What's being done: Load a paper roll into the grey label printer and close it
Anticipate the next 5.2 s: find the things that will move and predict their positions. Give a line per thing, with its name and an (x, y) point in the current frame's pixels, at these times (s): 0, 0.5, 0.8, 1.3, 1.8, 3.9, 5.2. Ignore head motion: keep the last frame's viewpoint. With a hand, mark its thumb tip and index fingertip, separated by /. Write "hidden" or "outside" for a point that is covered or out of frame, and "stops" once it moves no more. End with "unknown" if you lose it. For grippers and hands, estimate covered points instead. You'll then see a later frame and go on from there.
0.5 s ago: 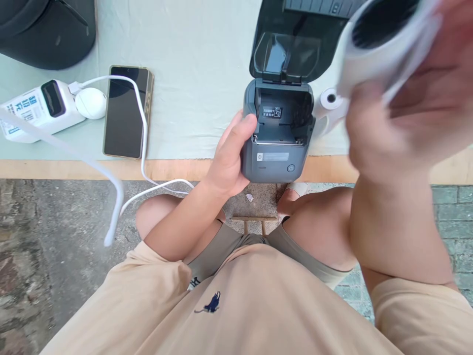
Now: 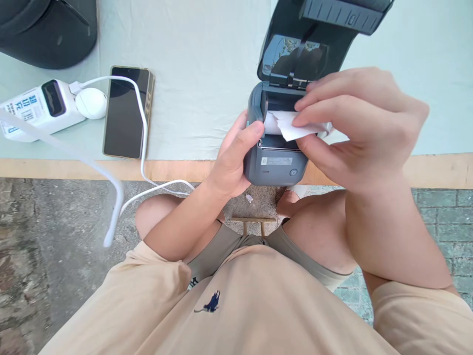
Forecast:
thick white paper roll with small core: (325, 128) (325, 128) (325, 128) (325, 128) (325, 128) (325, 128) (312, 110)
thin white paper roll with wide black core: (282, 122) (284, 132) (282, 135) (281, 159) (277, 172) (440, 55) (396, 82)
left hand: (260, 120)/(271, 113) (281, 143)/(271, 112) (278, 140)/(270, 108) (274, 136)/(266, 107) (269, 128)/(279, 115) (259, 112)/(276, 125) (266, 117)/(284, 113)
right hand: (307, 135)/(301, 132) (324, 162)/(310, 134) (319, 135)/(324, 96) (308, 142)/(306, 121) (303, 152)/(300, 140) outside/(455, 21) unknown

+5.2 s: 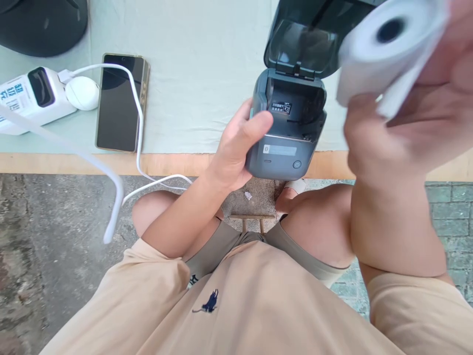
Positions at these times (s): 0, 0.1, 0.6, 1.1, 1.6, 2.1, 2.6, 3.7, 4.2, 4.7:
grey label printer: (287, 122) (283, 124) (284, 122) (283, 121) (286, 120) (289, 121) (287, 121) (290, 126) (291, 126) (276, 114)
thick white paper roll with small core: (318, 90) (316, 88) (285, 119) (285, 116) (288, 124) (287, 162) (286, 159) (295, 122) (386, 76) (354, 89)
left hand: (267, 102)/(286, 99) (278, 115)/(282, 98) (270, 108)/(278, 100) (283, 121)/(272, 93) (292, 130)/(272, 91) (285, 118)/(278, 84) (246, 98)/(290, 94) (277, 111)/(287, 103) (272, 106)/(284, 100) (242, 94)/(274, 98)

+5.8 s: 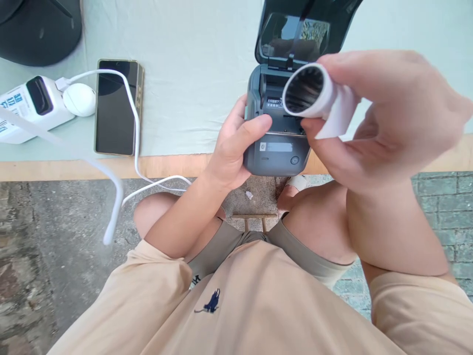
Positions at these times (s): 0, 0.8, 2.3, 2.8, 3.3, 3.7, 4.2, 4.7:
grey label printer: (281, 120) (285, 123) (283, 119) (282, 122) (281, 120) (287, 121) (281, 117) (259, 92)
thin white paper roll with wide black core: (319, 95) (293, 101) (284, 143) (277, 157) (281, 153) (288, 156) (277, 150) (260, 123)
left hand: (269, 112)/(274, 94) (283, 118)/(281, 92) (283, 133)/(274, 92) (273, 107)/(282, 100) (278, 111)/(281, 97) (272, 96)/(284, 86) (275, 110)/(275, 92) (227, 54)/(277, 48)
right hand: (316, 128)/(316, 78) (308, 118)/(312, 96) (316, 136)/(317, 112) (302, 137)/(305, 125) (294, 136)/(304, 100) (305, 135)/(317, 85) (299, 141)/(304, 91) (298, 135)/(299, 86)

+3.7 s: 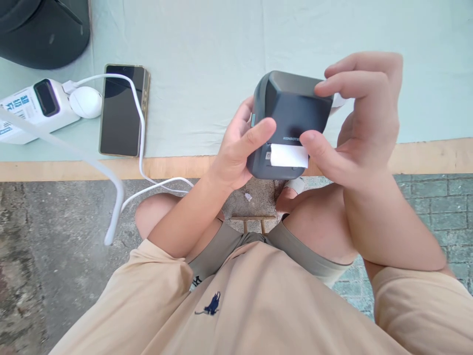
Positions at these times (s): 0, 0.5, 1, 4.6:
grey label printer: (287, 124) (281, 120) (262, 98) (262, 103)
thin white paper roll with wide black core: (289, 156) (279, 151) (264, 128) (363, 44)
left hand: (274, 102)/(284, 92) (276, 114)/(276, 97) (232, 63)/(278, 59) (240, 76)/(270, 72)
right hand: (304, 138)/(314, 92) (298, 142)/(303, 97) (297, 138)/(298, 93) (372, 42)/outside

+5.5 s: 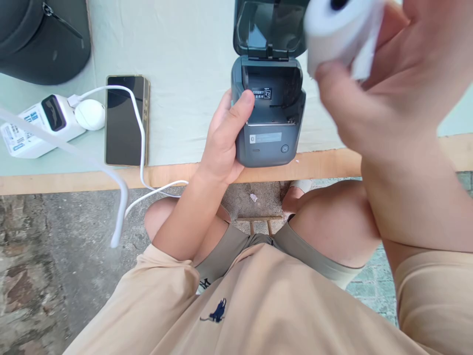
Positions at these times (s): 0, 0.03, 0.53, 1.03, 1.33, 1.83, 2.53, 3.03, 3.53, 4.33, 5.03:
grey label printer: (268, 110) (268, 110) (267, 111) (271, 115) (270, 113) (276, 113) (271, 110) (274, 117) (279, 120) (266, 112) (270, 114)
thick white paper roll with small core: (338, 32) (315, 47) (270, 103) (275, 111) (275, 112) (276, 150) (267, 139) (279, 115) (296, 106) (324, 88) (323, 90)
thin white paper roll with wide black core: (382, 31) (382, 31) (387, 28) (387, 28) (387, 28) (387, 28) (387, 28) (387, 28) (387, 28) (387, 28) (331, 69)
left hand: (248, 87)/(264, 84) (249, 89)/(262, 84) (250, 92)/(257, 86) (276, 120)/(253, 76) (280, 129)/(251, 71) (266, 101)/(261, 82) (233, 92)/(256, 87) (253, 96)/(267, 97) (261, 99)/(273, 91) (235, 85)/(270, 92) (246, 91)/(262, 95)
right hand: (333, 63)/outside (318, 78)/(315, 12) (299, 109)/(289, 105) (327, 55)/outside (313, 94)/(307, 41) (288, 127)/(284, 67) (285, 130)/(284, 61) (333, 68)/(326, 63) (298, 124)/(295, 80) (308, 112)/(316, 75) unknown

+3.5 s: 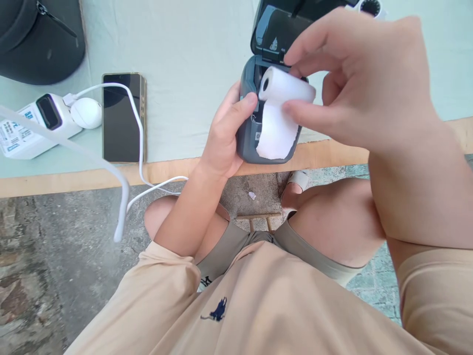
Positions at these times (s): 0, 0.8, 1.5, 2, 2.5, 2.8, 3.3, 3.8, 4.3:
grey label printer: (272, 108) (259, 101) (263, 102) stops
thick white paper roll with small core: (287, 91) (313, 77) stops
thin white paper roll with wide black core: (368, 10) (368, 10) (317, 53) (284, 81) (269, 76) (261, 96) (262, 101) (264, 126) (262, 139)
left hand: (254, 88)/(265, 80) (229, 75)/(263, 81) (240, 81)/(255, 84) (250, 83)/(259, 79) (243, 78)/(256, 82) (242, 80)/(257, 84) (268, 111)/(251, 73) (270, 124)/(247, 72) (263, 106)/(257, 78)
right hand: (291, 113)/(285, 70) (300, 103)/(305, 67) unknown

